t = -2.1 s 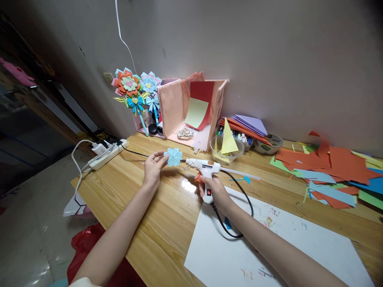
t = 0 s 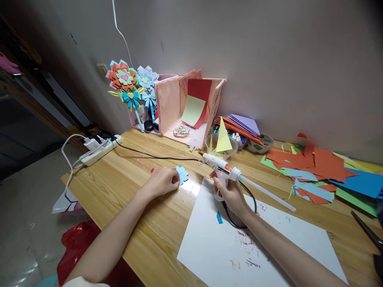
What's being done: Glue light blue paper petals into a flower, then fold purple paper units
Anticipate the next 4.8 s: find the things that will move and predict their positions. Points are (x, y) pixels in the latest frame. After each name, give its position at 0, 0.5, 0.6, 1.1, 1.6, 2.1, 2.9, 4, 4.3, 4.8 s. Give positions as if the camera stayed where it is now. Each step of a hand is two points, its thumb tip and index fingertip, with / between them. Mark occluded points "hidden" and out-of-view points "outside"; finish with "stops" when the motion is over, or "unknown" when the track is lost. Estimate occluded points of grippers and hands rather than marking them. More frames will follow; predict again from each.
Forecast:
white hot glue gun: (223, 171) (223, 170) (224, 169) (231, 167) (231, 166) (240, 160) (235, 163) (232, 165) stops
left hand: (177, 182)/(179, 185) (178, 177)/(178, 178) (181, 174)/(179, 177) (200, 169)/(197, 165) (219, 162)/(220, 165) (211, 158)/(208, 161) (232, 165)/(227, 166) (219, 153)/(214, 160) (231, 175)/(227, 182) (229, 156)/(223, 167)
right hand: (214, 177)/(213, 180) (215, 177)/(214, 181) (216, 176)/(213, 179) (226, 170)/(216, 172) (227, 169)/(224, 187) (246, 164)/(228, 173) (222, 175)/(220, 169) (216, 182)/(220, 174) stops

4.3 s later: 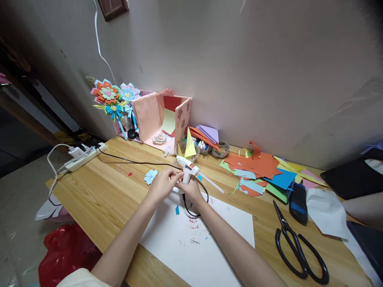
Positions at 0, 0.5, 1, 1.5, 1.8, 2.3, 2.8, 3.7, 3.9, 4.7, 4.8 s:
white hot glue gun: (187, 169) (188, 169) (188, 168) (188, 168) (187, 169) (189, 168) (193, 166) (238, 167) (242, 177) (241, 187) (240, 188)
yellow folded paper triangle: (190, 146) (190, 146) (190, 146) (190, 146) (190, 146) (190, 146) (190, 146) (190, 146) (190, 146) (190, 146) (190, 154)
left hand: (182, 176)/(180, 182) (171, 163)/(171, 170) (175, 166)/(175, 168) (173, 163)/(175, 164) (172, 163)/(173, 164) (161, 156)/(163, 159) (179, 173)/(181, 171) (197, 167)/(196, 168) (196, 160)/(191, 161) (188, 148)/(191, 148) (186, 150)/(190, 150)
right hand: (174, 182)/(179, 179) (173, 183)/(179, 178) (174, 182)/(180, 176) (173, 183)/(179, 176) (173, 183)/(180, 179) (176, 179)/(181, 174) (179, 177)/(182, 174) (242, 171)/(227, 165) (246, 181)/(231, 176) (241, 187)/(234, 182) (240, 187)/(234, 182)

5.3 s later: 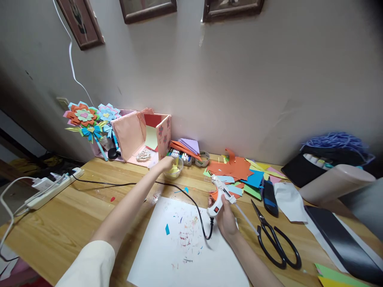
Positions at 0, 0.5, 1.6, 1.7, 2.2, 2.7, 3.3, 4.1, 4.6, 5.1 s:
white hot glue gun: (221, 193) (220, 192) (216, 195) (215, 195) (212, 199) (212, 199) (211, 200) (211, 199) (212, 200) (211, 196)
light blue paper flower: (134, 203) (134, 203) (173, 203) stops
left hand: (169, 167)/(176, 166) (138, 170)/(141, 168) (177, 196)/(175, 199) (177, 198)/(174, 196) (176, 192)/(178, 197) (171, 178)/(169, 179) (173, 159)/(177, 156) (176, 155)/(181, 154) unknown
right hand: (222, 193)/(215, 191) (220, 195)/(211, 195) (202, 202)/(202, 204) (201, 202)/(200, 205) (200, 207)/(199, 210) (201, 206)/(199, 211) (201, 206)/(199, 211) (201, 206)/(199, 210) (201, 206)/(199, 211) (201, 202)/(198, 207)

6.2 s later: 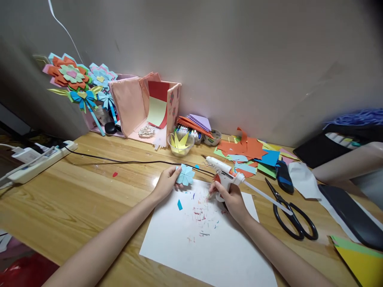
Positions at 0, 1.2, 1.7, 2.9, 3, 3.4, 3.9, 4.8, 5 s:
white hot glue gun: (225, 174) (219, 180) (214, 186) (212, 183) (212, 183) (214, 182) (220, 177) stops
light blue paper flower: (185, 175) (190, 189) (187, 190) (188, 190) (188, 190) (188, 190) stops
left hand: (182, 168)/(184, 176) (185, 186)/(184, 190) (182, 185)/(182, 188) (184, 185)/(181, 189) (184, 186)/(181, 188) (184, 187)/(182, 189) (184, 186)/(182, 186) (186, 189)/(184, 190) (186, 190)/(183, 194)
right hand: (216, 181)/(213, 189) (213, 190)/(213, 200) (210, 193)/(216, 207) (207, 190)/(218, 202) (208, 190)/(219, 201) (209, 190)/(215, 200) (216, 184)/(221, 196) (216, 186)/(222, 196) (215, 188)/(223, 197)

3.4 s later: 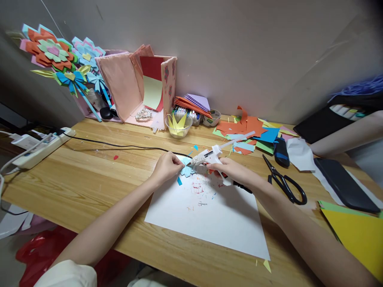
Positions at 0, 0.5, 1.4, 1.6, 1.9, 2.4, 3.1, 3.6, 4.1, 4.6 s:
white hot glue gun: (211, 158) (217, 152) (217, 153) (217, 154) (216, 154) (215, 156) (211, 159) (210, 159) (212, 158) (215, 157)
right hand: (207, 165)/(212, 174) (213, 159)/(218, 170) (213, 161)/(219, 170) (212, 163)/(220, 171) (212, 165)/(216, 172) (211, 166)/(216, 173) (207, 166)/(216, 175) (206, 166)/(217, 176) (208, 167)/(217, 174) (211, 165)/(218, 173)

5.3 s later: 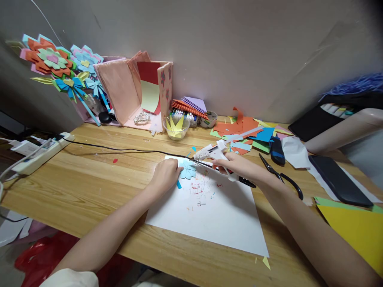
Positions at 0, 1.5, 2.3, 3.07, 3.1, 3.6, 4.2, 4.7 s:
white hot glue gun: (216, 153) (209, 160) (211, 159) (216, 154) (216, 154) (214, 156) (211, 158) (209, 159)
left hand: (181, 168)/(176, 171) (185, 164)/(184, 167) (186, 167)/(183, 168) (180, 164)/(180, 159) (179, 164)/(179, 159) (181, 167)/(181, 168) stops
right hand: (212, 161)/(218, 170) (205, 166)/(216, 174) (208, 167)/(214, 173) (212, 163)/(217, 171) (212, 162)/(218, 171) (210, 163)/(216, 171) (209, 165)/(215, 172) (205, 165)/(215, 173)

